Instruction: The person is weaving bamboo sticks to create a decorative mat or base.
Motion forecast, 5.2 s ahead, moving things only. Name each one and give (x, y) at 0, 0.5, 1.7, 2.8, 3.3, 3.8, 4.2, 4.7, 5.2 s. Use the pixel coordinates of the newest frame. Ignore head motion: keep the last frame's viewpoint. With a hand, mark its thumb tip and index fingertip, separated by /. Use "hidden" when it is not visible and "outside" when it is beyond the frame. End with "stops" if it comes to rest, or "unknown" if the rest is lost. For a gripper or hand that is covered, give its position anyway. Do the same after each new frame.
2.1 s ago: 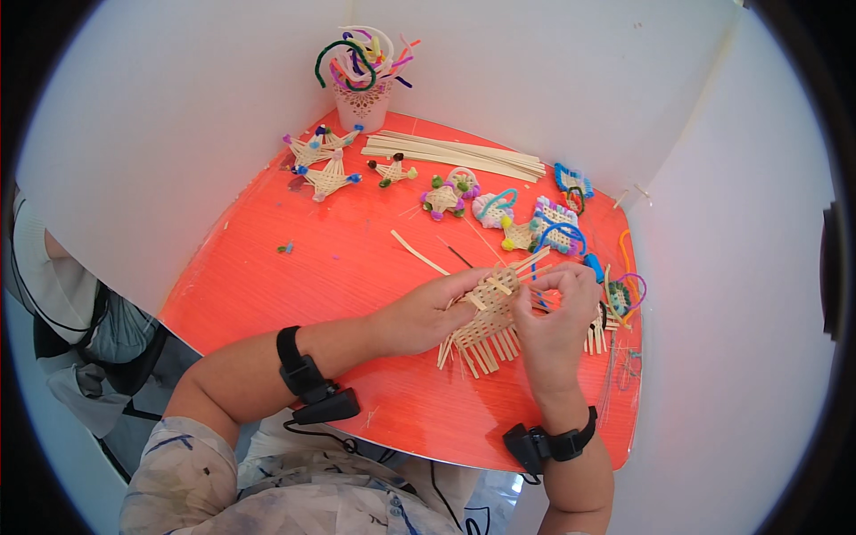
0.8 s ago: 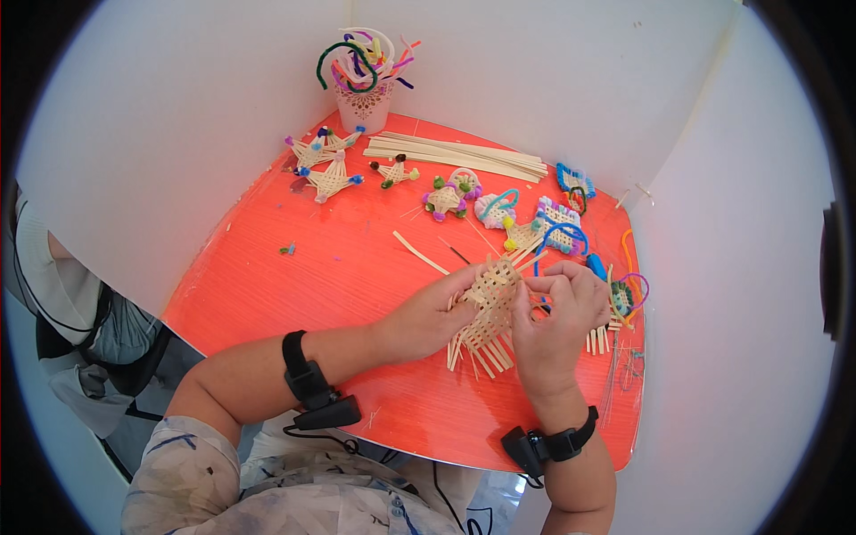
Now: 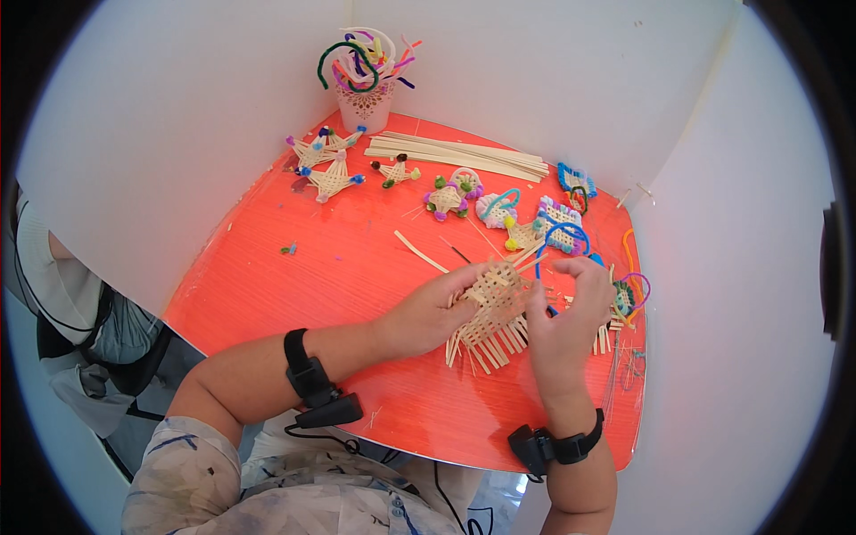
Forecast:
large woven bamboo mat: (492, 310) (494, 315) (494, 319) (495, 317) (499, 320) (496, 321) (494, 326) (492, 328) (492, 316)
left hand: (485, 305)/(505, 266) (490, 311)/(514, 282) (490, 315)/(514, 286) (489, 313)/(515, 282) (485, 318)/(514, 286) (486, 319)/(515, 286) (487, 322)/(518, 286) (489, 322)/(516, 282) (489, 312)/(513, 275)
right hand: (535, 289)/(556, 270) (535, 289)/(558, 272) (531, 289)/(546, 285) (537, 282)/(557, 265) (535, 283)/(545, 283) (536, 290)/(548, 290) (530, 292)/(544, 292) (526, 293)/(537, 291) (536, 290)/(544, 285)

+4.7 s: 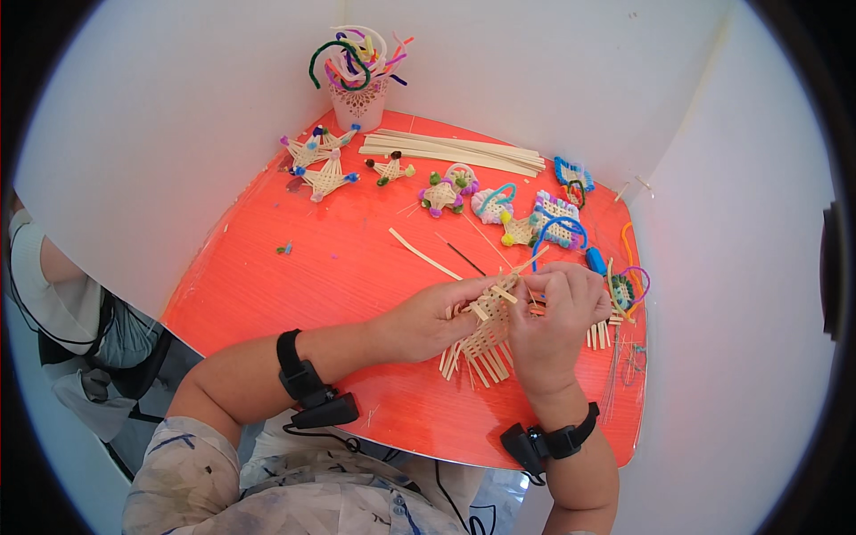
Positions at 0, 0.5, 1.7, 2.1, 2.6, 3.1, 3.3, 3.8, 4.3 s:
right hand: (522, 289)/(533, 287) (532, 286)/(540, 281) (533, 281)/(562, 259) (531, 282)/(555, 273) (528, 286)/(545, 286) (524, 291)/(542, 294) (522, 289)/(537, 294) (524, 285)/(535, 281) (515, 291)/(525, 292)

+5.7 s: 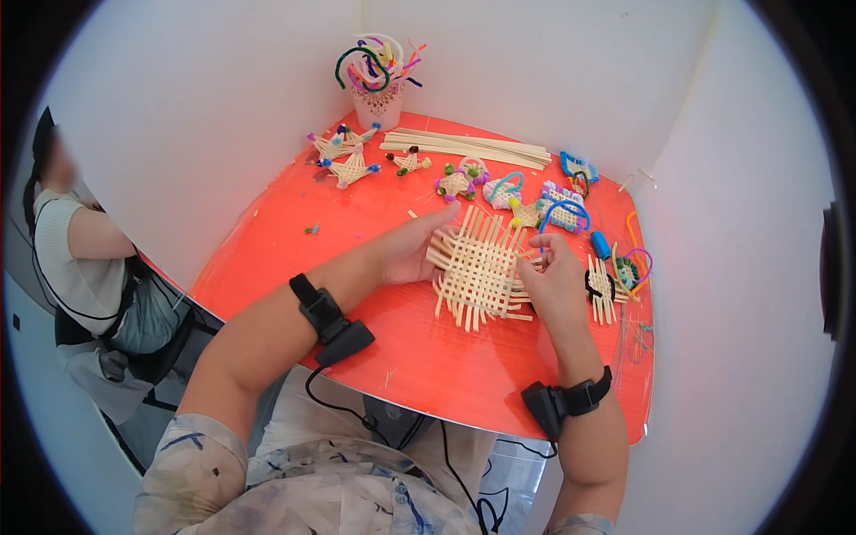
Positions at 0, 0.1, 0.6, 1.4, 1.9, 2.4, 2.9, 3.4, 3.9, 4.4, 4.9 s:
large woven bamboo mat: (479, 269) (482, 265) (479, 271) (466, 272) (458, 267) (458, 267) (461, 244) (456, 254) stops
single loose bamboo strip: (413, 215) (413, 215) (413, 215) (413, 215) (413, 215) (413, 215) (466, 217) (510, 220) (512, 223) (503, 231) (503, 234)
left hand: (462, 214)/(480, 244) (453, 205)/(472, 242) (455, 271)/(447, 237) (447, 260)/(439, 256) (440, 252)/(434, 260) (435, 241)/(428, 249) (431, 227)/(429, 232) (432, 232)/(428, 240) stops
right hand: (521, 262)/(534, 244) (522, 263)/(535, 246) (522, 262)/(533, 246) (503, 272)/(514, 263) (498, 271)/(509, 268) (530, 246)/(524, 255) (500, 284)/(502, 270) (533, 252)/(535, 255) (537, 252)/(538, 251) (532, 263)/(540, 258) (529, 265)/(535, 265)

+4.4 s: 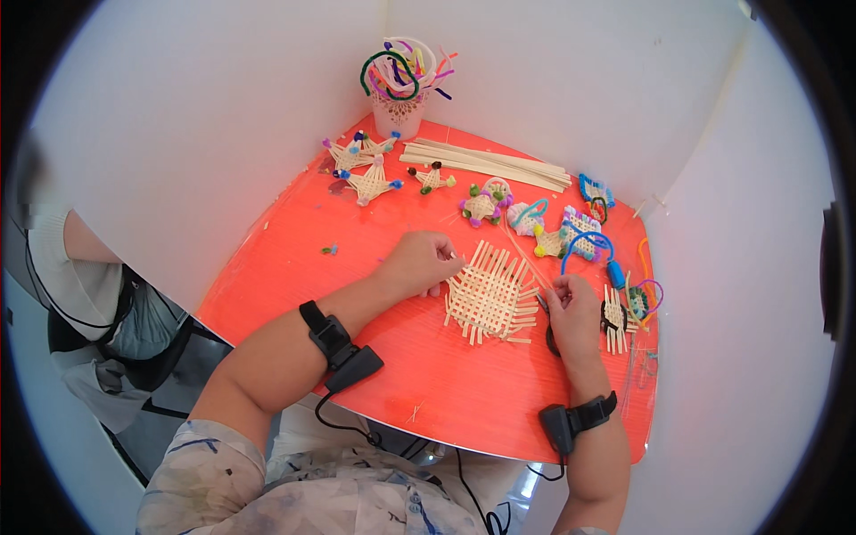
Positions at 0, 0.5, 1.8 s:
right hand: (551, 292)/(558, 287) (547, 292)/(552, 292) (561, 277)/(564, 275)

